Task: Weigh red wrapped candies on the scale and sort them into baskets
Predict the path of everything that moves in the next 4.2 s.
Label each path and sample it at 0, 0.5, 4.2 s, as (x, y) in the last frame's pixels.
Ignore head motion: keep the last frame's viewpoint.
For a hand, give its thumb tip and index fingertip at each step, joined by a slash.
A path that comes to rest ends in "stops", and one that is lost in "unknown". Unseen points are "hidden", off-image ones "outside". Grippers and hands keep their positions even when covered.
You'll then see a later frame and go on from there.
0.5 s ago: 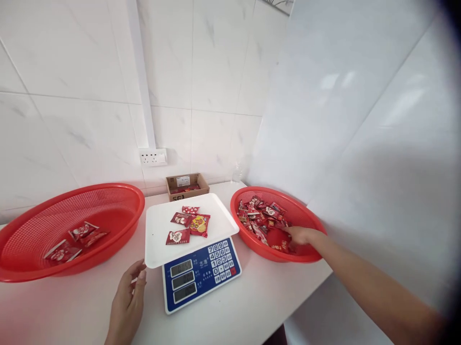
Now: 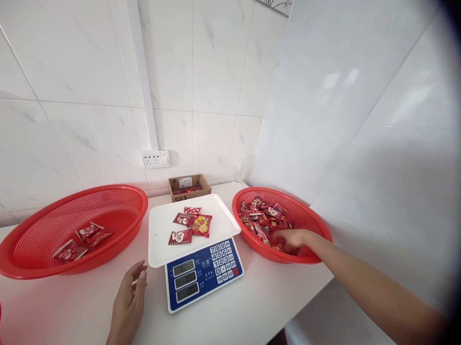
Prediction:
left hand: (145, 272)/(144, 263) (144, 271)/(144, 263) outside/(23, 272)
right hand: (285, 252)/(276, 244) (244, 210)/(244, 208) unknown

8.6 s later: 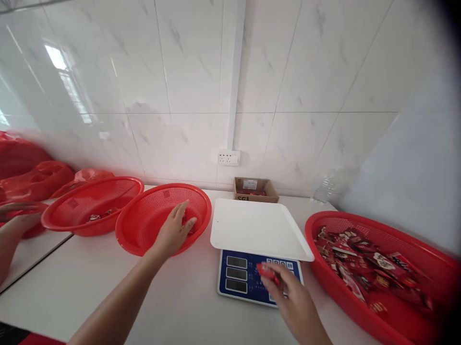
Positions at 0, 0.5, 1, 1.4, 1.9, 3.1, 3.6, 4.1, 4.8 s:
small dark red candy: (267, 273) (243, 216) stops
long pink candy packet: hidden hidden hidden (398, 279) (271, 208) (276, 225) stops
left hand: (193, 217)/(189, 202) (215, 261)/(218, 253) (222, 267)/(224, 262) (222, 265)/(224, 261) (219, 262)/(224, 260) (222, 264)/(226, 262) (225, 267)/(228, 263) stops
right hand: (262, 276)/(259, 267) (303, 230)/(300, 218) (339, 248)/(338, 249) (369, 242)/(357, 242) (276, 215)/(265, 210) (235, 227)/(237, 217) unknown

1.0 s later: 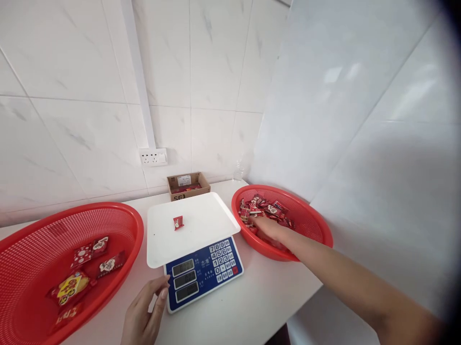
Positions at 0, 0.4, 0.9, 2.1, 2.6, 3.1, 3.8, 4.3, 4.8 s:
long pink candy packet: hidden (279, 220) (204, 202) (211, 216) stops
red candy packet with round patterns: hidden hidden hidden hidden hidden hidden (224, 215) (208, 229) (208, 229)
right hand: (252, 215)/(252, 216) (264, 203)/(260, 206) (209, 207)/(199, 205) (173, 236)/(174, 223) unknown

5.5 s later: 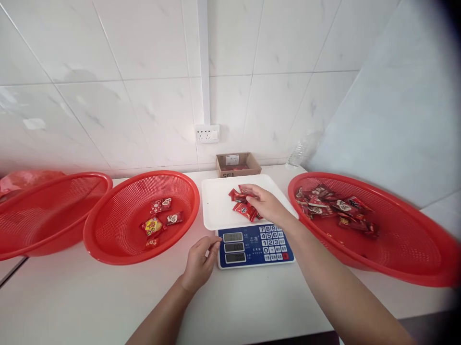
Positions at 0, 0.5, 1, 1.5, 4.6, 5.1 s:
bright red candy packet: (245, 211) (245, 211) (245, 211) (245, 211) hidden (228, 187)
dark red candy packet: (243, 196) (144, 211) stops
left hand: (217, 245)/(222, 242) (218, 247)/(224, 243) (219, 245)/(223, 243) (219, 245)/(224, 244) (267, 223)/(256, 193) (237, 191)/(239, 188)
right hand: (251, 196)/(242, 185) (320, 224)/(317, 215) (321, 232)/(317, 225) (243, 224)/(239, 213) unknown

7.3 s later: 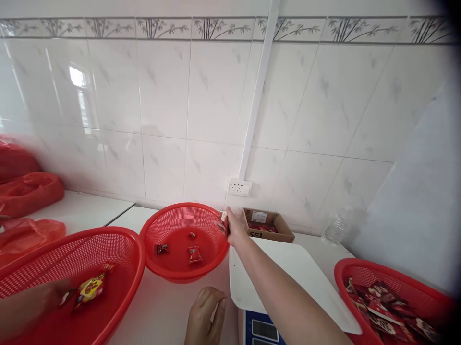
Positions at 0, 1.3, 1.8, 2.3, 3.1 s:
long pink candy packet: (224, 218) (201, 234) stops
red candy packet with round patterns: (222, 226) (206, 244) stops
right hand: (227, 205)/(221, 210) outside outside outside/(371, 332) (294, 256)/(291, 259)

